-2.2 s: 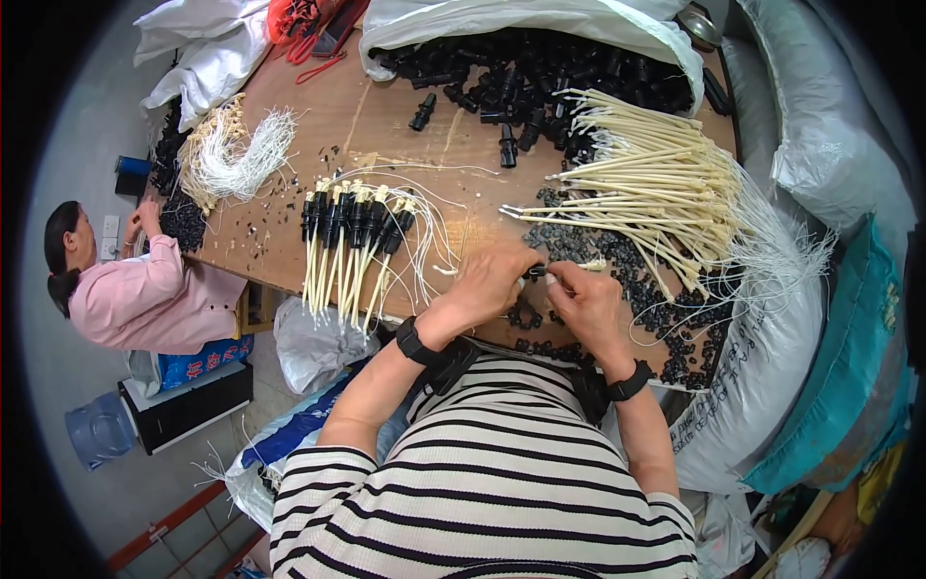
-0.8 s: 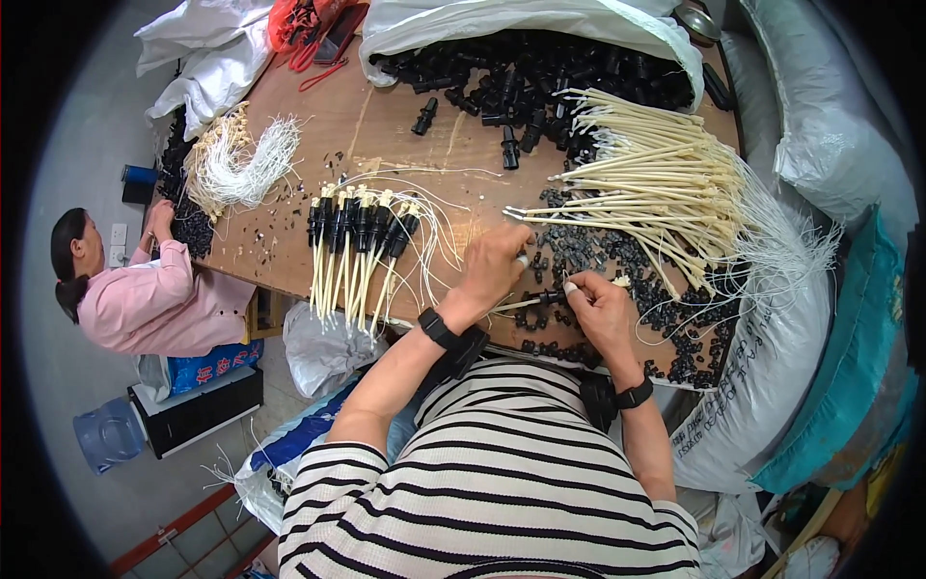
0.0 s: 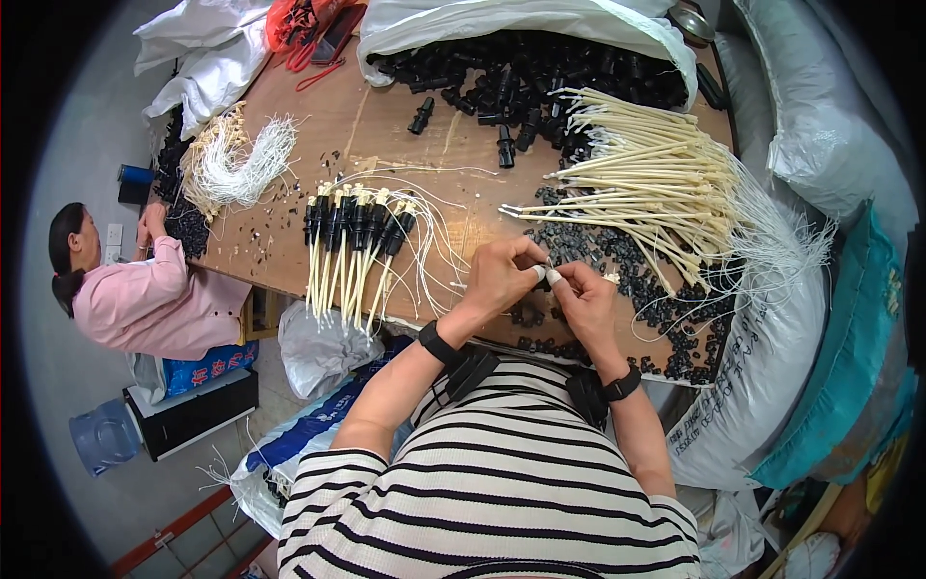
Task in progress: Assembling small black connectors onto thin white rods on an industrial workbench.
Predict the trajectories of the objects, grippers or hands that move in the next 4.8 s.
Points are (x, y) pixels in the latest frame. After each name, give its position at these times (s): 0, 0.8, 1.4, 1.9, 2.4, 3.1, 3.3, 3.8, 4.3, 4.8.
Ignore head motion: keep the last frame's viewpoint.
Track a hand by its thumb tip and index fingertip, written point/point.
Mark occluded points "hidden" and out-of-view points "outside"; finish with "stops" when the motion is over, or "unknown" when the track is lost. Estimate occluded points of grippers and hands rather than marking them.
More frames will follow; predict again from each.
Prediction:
black plastic connector: (544, 281) (543, 284) (543, 285) (560, 282) (568, 282) (501, 259) (480, 252) hidden hidden hidden
thin cream rod with string: (557, 279) hidden hidden hidden (592, 280) (446, 280) (504, 238) hidden hidden hidden
black plastic connector: (505, 146) (505, 146) (505, 146) (505, 146) (505, 146) (505, 146) (505, 146) (502, 169) (498, 191) (505, 213)
thin cream rod with string: hidden hidden hidden hidden hidden hidden hidden (583, 219) (573, 219) (577, 271)
left hand: (533, 270)/(536, 262) (531, 267)/(528, 260) (529, 266)/(527, 259) (552, 294)/(579, 252) (564, 296)/(579, 270) (525, 284)/(535, 267) (472, 256)/(473, 239) (488, 174)/(507, 148) (496, 198)/(508, 179) (532, 259)/(556, 254)
right hand: (553, 275)/(553, 274) (554, 283)/(553, 275) (554, 289)/(552, 277) (578, 279)/(572, 272) (605, 281)/(600, 265) (549, 283)/(554, 268) (536, 259)/(538, 228) (613, 232)/(615, 221) (612, 259)/(609, 242) (587, 269)/(585, 259)

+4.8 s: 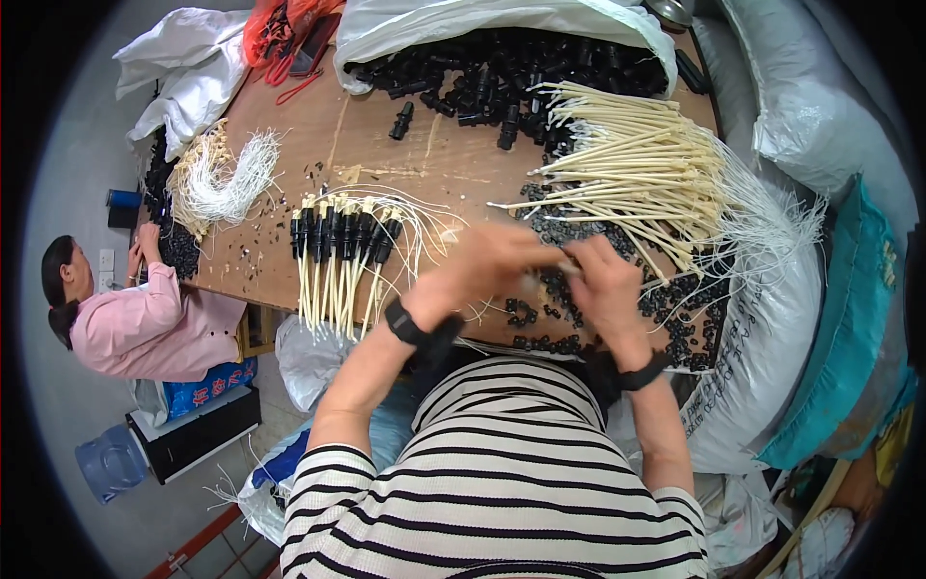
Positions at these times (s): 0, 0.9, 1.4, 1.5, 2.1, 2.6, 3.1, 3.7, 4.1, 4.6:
black plastic connector: (491, 213) (507, 254) (526, 276) (523, 278) (548, 286) (547, 286) (546, 281) (545, 274) (544, 269) (558, 283)
thin cream rod with string: (567, 266) (484, 258) (449, 269) (441, 275) (522, 287) (516, 288) (521, 281) (527, 271) (531, 265) (577, 279)
left hand: (520, 257)/(545, 250) (488, 262)/(509, 241) (510, 278)/(533, 258) (514, 282)/(536, 259) (504, 233)/(517, 220) (474, 231)/(486, 206) (537, 269)/(553, 256) (530, 273)/(541, 271) (534, 264)/(544, 250) (542, 286)/(564, 265)
right hand: (577, 263)/(574, 253) (554, 268)/(553, 255) (541, 277)/(539, 266) (540, 281)/(537, 268) (564, 278)/(560, 272) (561, 276)/(557, 273) (550, 267)/(546, 265) (546, 275)/(543, 273) (556, 276)/(557, 268) (582, 279)/(573, 267)

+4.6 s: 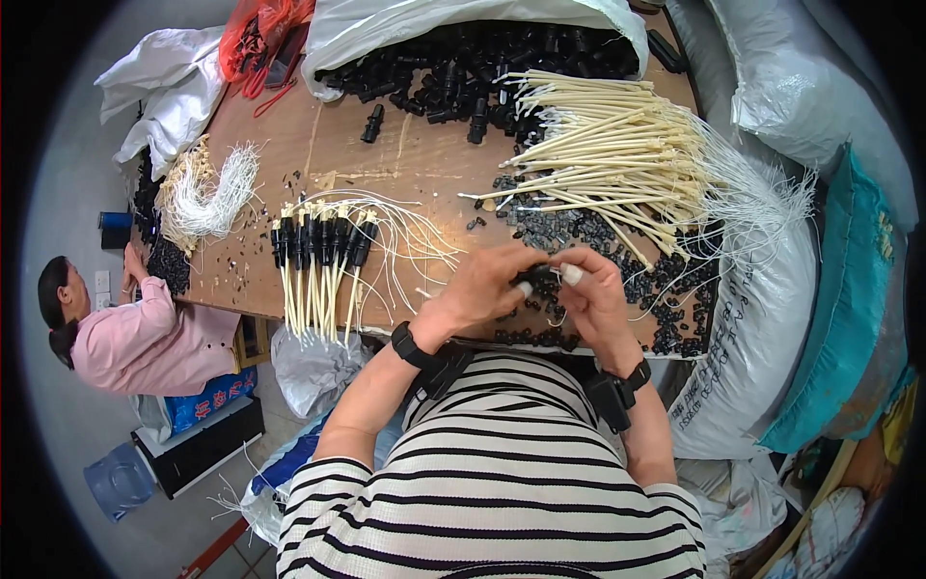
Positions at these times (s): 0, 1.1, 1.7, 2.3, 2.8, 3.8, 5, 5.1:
black plastic connector: (479, 122) (479, 122) (444, 153) (477, 195) (494, 231) (497, 256) (524, 275) (519, 271)
thin cream rod with string: hidden hidden (577, 204) (547, 224) (556, 247) (475, 257) (493, 281) (497, 280)
left hand: (520, 279)/(540, 256) (390, 198)/(384, 159) (436, 152)/(453, 139) (470, 206)/(478, 182) (491, 237)/(512, 227) (482, 264)/(502, 242) (479, 236)/(488, 222) (501, 252)/(506, 241)
right hand: (559, 269)/(549, 258) (509, 274)/(509, 253) (617, 218)/(615, 209) (573, 243)/(564, 223) (594, 259)/(593, 231) (530, 263)/(529, 254) stops

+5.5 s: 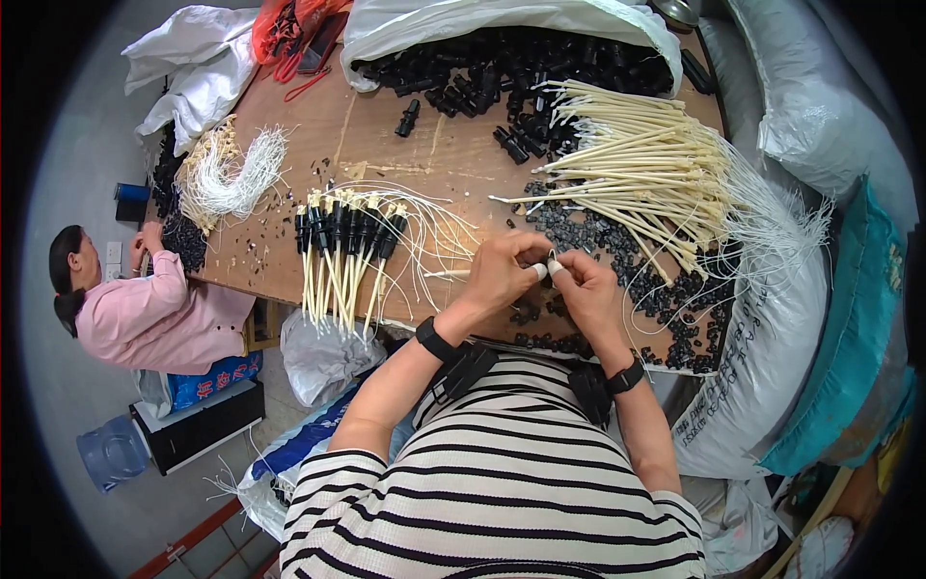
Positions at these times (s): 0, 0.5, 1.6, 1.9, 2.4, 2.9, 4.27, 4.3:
thin cream rod with string: (540, 281) (566, 279) hidden hidden hidden hidden hidden hidden
black plastic connector: (509, 143) (509, 143) (509, 143) (514, 146) (490, 209) (499, 236) (519, 256) (520, 257)
thin cream rod with string: hidden hidden hidden hidden (571, 212) (562, 257) (498, 256) (498, 258)
left hand: (539, 261)/(543, 249) (538, 275)/(549, 257) (408, 215)/(396, 180) (501, 157)/(518, 136) (488, 218)/(496, 198) (497, 238)/(517, 231) (494, 260)/(517, 240) (496, 263)/(520, 243)
right hand: (552, 267)/(550, 264) (568, 271)/(560, 263) (535, 279)/(536, 249) (624, 223)/(624, 217) (597, 237)/(593, 221) (588, 271)/(589, 232) (556, 268)/(554, 257) (554, 269)/(552, 259)

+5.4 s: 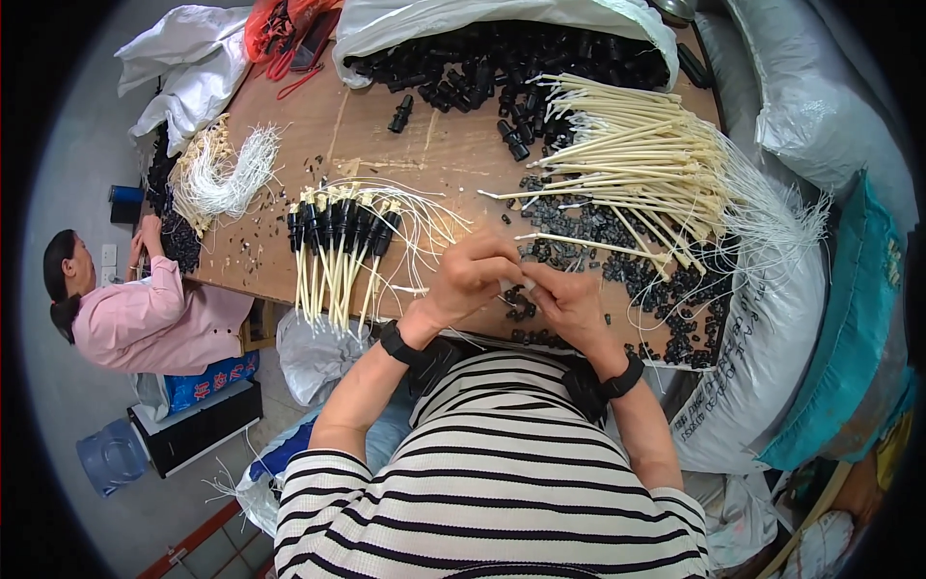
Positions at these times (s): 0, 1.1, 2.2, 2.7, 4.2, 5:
black plastic connector: hidden (540, 267) (537, 269) (443, 242) hidden hidden
thin cream rod with string: (509, 287) hidden (450, 274) (473, 225) hidden hidden
bunch of cream rods with black connectors: (337, 246) (337, 246) (337, 246) (337, 246) (303, 251) (297, 246)
left hand: (503, 267)/(518, 262) (531, 258)/(542, 242) (526, 273)/(531, 261) (444, 248)/(443, 230) (272, 238)/(258, 213) (487, 61)/(495, 44)
right hand: (531, 283)/(523, 265) (547, 262)/(548, 255) (567, 285)/(549, 262) (542, 239)/(541, 218) (389, 263)/(384, 234) (486, 276)/(484, 249)

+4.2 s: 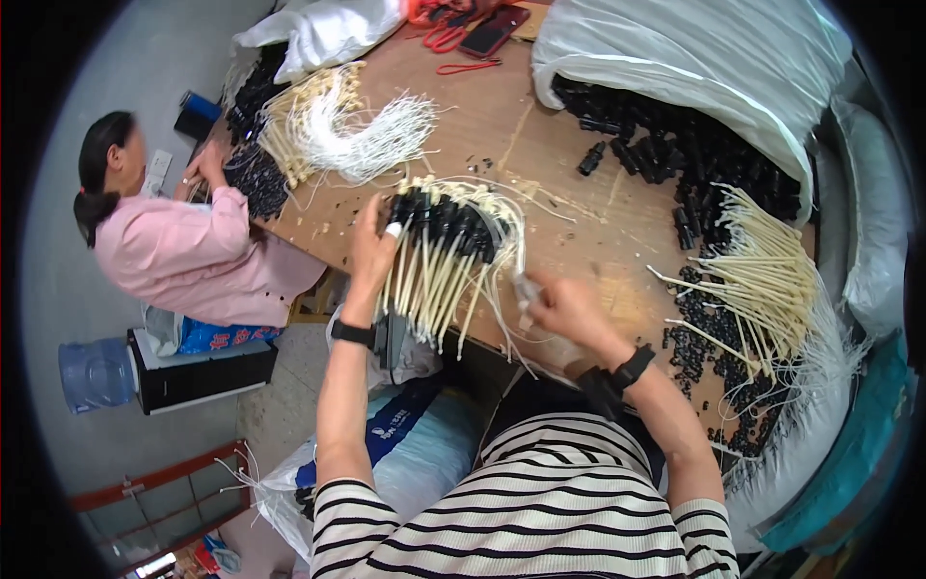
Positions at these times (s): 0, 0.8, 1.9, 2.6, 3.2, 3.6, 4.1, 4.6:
black plastic connector: hidden hidden hidden hidden (637, 272) (653, 296) (636, 288) (700, 351)
thin cream rod with string: (712, 339) (712, 339) (712, 339) (712, 339) (712, 339) (719, 335) (693, 338) (671, 336)
left hand: (403, 222)/(393, 187) (677, 142)/(681, 126) (697, 135)/(704, 109) (668, 150)/(670, 113) (646, 261)/(667, 244) (634, 307)/(636, 300) (629, 299)/(647, 285) (672, 354)/(700, 351)
right hand: (533, 299)/(534, 267) (638, 346)/(633, 318) (650, 317)/(633, 336) (636, 325)/(620, 342) (678, 373)/(674, 360) (735, 357)/(740, 351) (713, 378)/(712, 363) (695, 360)/(703, 342)

